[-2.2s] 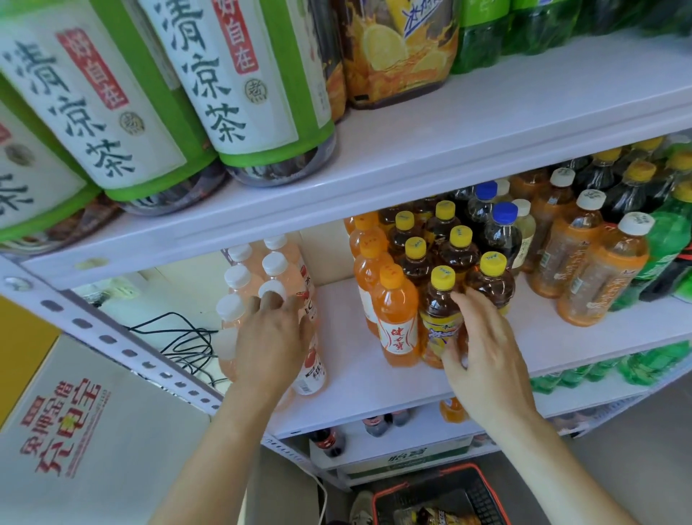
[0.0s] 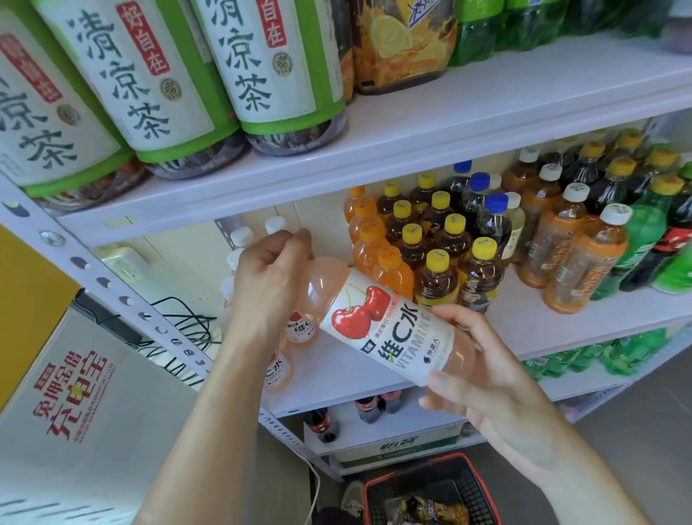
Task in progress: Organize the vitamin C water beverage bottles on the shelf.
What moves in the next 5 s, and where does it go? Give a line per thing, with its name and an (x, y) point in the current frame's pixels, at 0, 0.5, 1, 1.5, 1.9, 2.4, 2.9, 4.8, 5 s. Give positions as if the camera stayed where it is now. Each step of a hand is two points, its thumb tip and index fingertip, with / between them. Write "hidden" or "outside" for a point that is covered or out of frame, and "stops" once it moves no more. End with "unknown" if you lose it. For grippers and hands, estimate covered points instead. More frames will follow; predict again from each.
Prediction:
pink vitamin C water bottle: (384, 323) (386, 322) (376, 328) (355, 324) (336, 281) (339, 249) (335, 242) stops
pink vitamin C water bottle: (299, 325) (299, 325) (299, 325) (299, 325) (299, 325) (299, 325) (296, 306) (418, 356) (414, 361)
left hand: (304, 231)/(304, 268) (313, 257)/(327, 255) (316, 259)/(321, 271) (324, 276)/(320, 275) (338, 244)/(320, 237) (336, 215)/(327, 215) (296, 266)/(290, 255) (324, 292)/(341, 306) (334, 295)/(339, 346)
right hand: (427, 375)/(428, 314) (429, 352)/(413, 334) unknown

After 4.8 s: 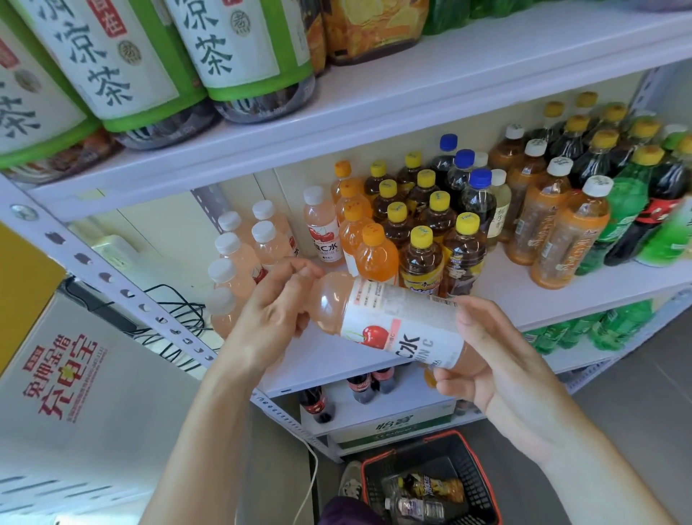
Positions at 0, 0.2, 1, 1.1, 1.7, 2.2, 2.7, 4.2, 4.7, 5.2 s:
pink vitamin C water bottle: (395, 323) (391, 327) (391, 316) (392, 313) (369, 329) (322, 268) (328, 251) (322, 235) stops
pink vitamin C water bottle: (274, 248) (274, 248) (274, 248) (274, 248) (274, 248) (274, 248) (274, 248) (378, 316) (360, 318) (362, 315)
left hand: (305, 266)/(323, 281) (316, 270)/(321, 319) (304, 260)/(324, 292) (303, 262)/(324, 281) (306, 265)/(302, 292) (322, 238)/(308, 232) (326, 213)/(314, 202) (298, 280)/(306, 275) (284, 257)/(282, 289) (291, 247)/(295, 262)

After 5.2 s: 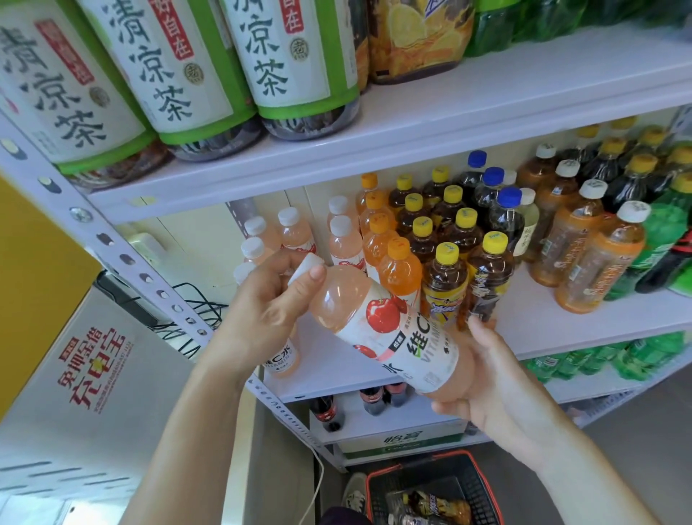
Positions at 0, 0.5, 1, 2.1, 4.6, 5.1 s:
pink vitamin C water bottle: (387, 330) (367, 329) (344, 312) (343, 264) stops
pink vitamin C water bottle: (297, 233) (297, 233) (297, 233) (306, 254) (357, 367) (338, 386)
left hand: (322, 259)/(324, 273) (312, 255)/(318, 273) (348, 270)/(332, 257) (308, 230)/(298, 220) (274, 278)/(281, 310) (286, 251)/(289, 289)
right hand: (447, 330)/(415, 328) (432, 346)/(400, 340) (424, 333)/(416, 311) (411, 303)/(412, 272) unknown

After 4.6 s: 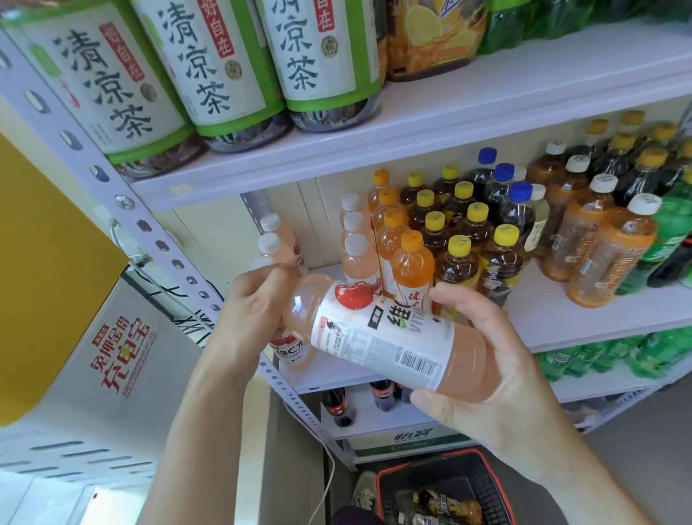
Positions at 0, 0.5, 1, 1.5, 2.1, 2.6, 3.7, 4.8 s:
pink vitamin C water bottle: (384, 333) (377, 333) (373, 314) (358, 314) (375, 284) (374, 265) stops
pink vitamin C water bottle: (288, 343) (288, 343) (288, 343) (288, 343) (288, 343) (290, 330) (389, 312) (356, 297)
left hand: (297, 264)/(301, 296) (308, 238)/(309, 276) (300, 252)/(313, 270) (335, 274)/(330, 280) (384, 276)/(371, 254) (284, 306)/(282, 287) (319, 245)/(321, 256) (297, 226)/(298, 256)

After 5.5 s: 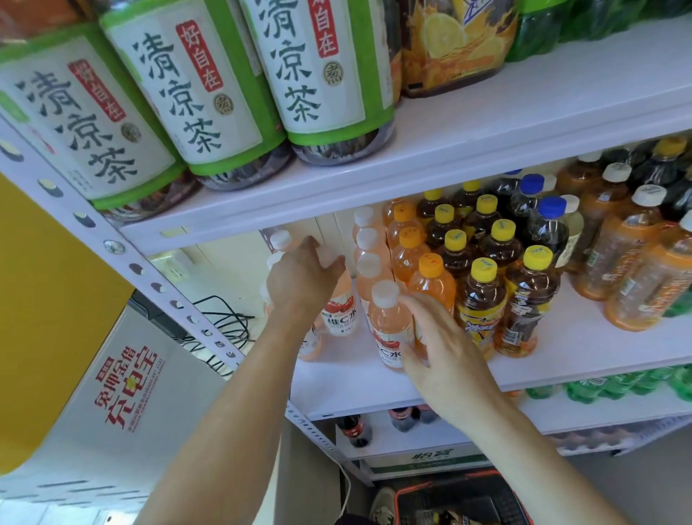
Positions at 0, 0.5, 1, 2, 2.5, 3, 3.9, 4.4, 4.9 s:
pink vitamin C water bottle: (336, 297) (344, 260) (342, 241) stops
pink vitamin C water bottle: (307, 340) (307, 340) (301, 320) (373, 367) (421, 344) (632, 321) outside outside (467, 327)
left hand: (339, 252)/(313, 246) (342, 224)/(335, 231) (300, 306)/(285, 290) (344, 288)/(327, 297) (364, 250)/(362, 245) (471, 275)/(457, 267) (606, 344)/(565, 249) (487, 242)/(498, 268) (385, 260)/(390, 269)
right hand: (402, 345)/(394, 296) (388, 330)/(385, 283) (399, 345)/(389, 311) (419, 359)/(390, 374) (456, 372)/(438, 345) (600, 351)/(611, 293) outside outside/(684, 311) (468, 372)/(469, 298)

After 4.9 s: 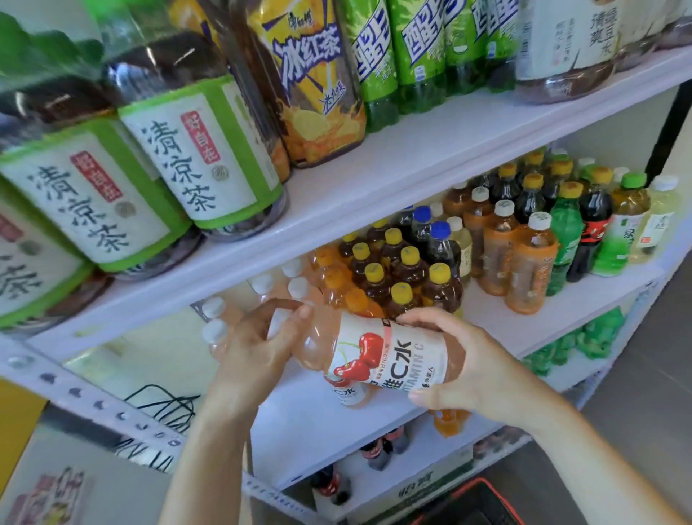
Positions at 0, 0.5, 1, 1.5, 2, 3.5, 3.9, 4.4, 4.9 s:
pink vitamin C water bottle: (373, 350) (256, 348) (274, 324) (267, 323) stops
pink vitamin C water bottle: (220, 338) (220, 338) (220, 338) (249, 364) (332, 414) (336, 376) (333, 385) (342, 382) (309, 399)
left hand: (308, 308)/(317, 314) (274, 323)/(260, 325) (279, 302)/(264, 292) (242, 335)/(230, 323) (280, 348)/(277, 363) (337, 331)/(330, 312) (308, 339)/(301, 318) (261, 308)/(276, 329) (240, 324)/(254, 333)
right hand: (402, 388)/(388, 322) (342, 372)/(324, 332) (339, 372)/(321, 327) (350, 375)/(335, 342) (365, 385)/(349, 390) (381, 429)/(369, 370) (359, 454)/(358, 355) (370, 438)/(375, 360) (372, 387)/(351, 395)

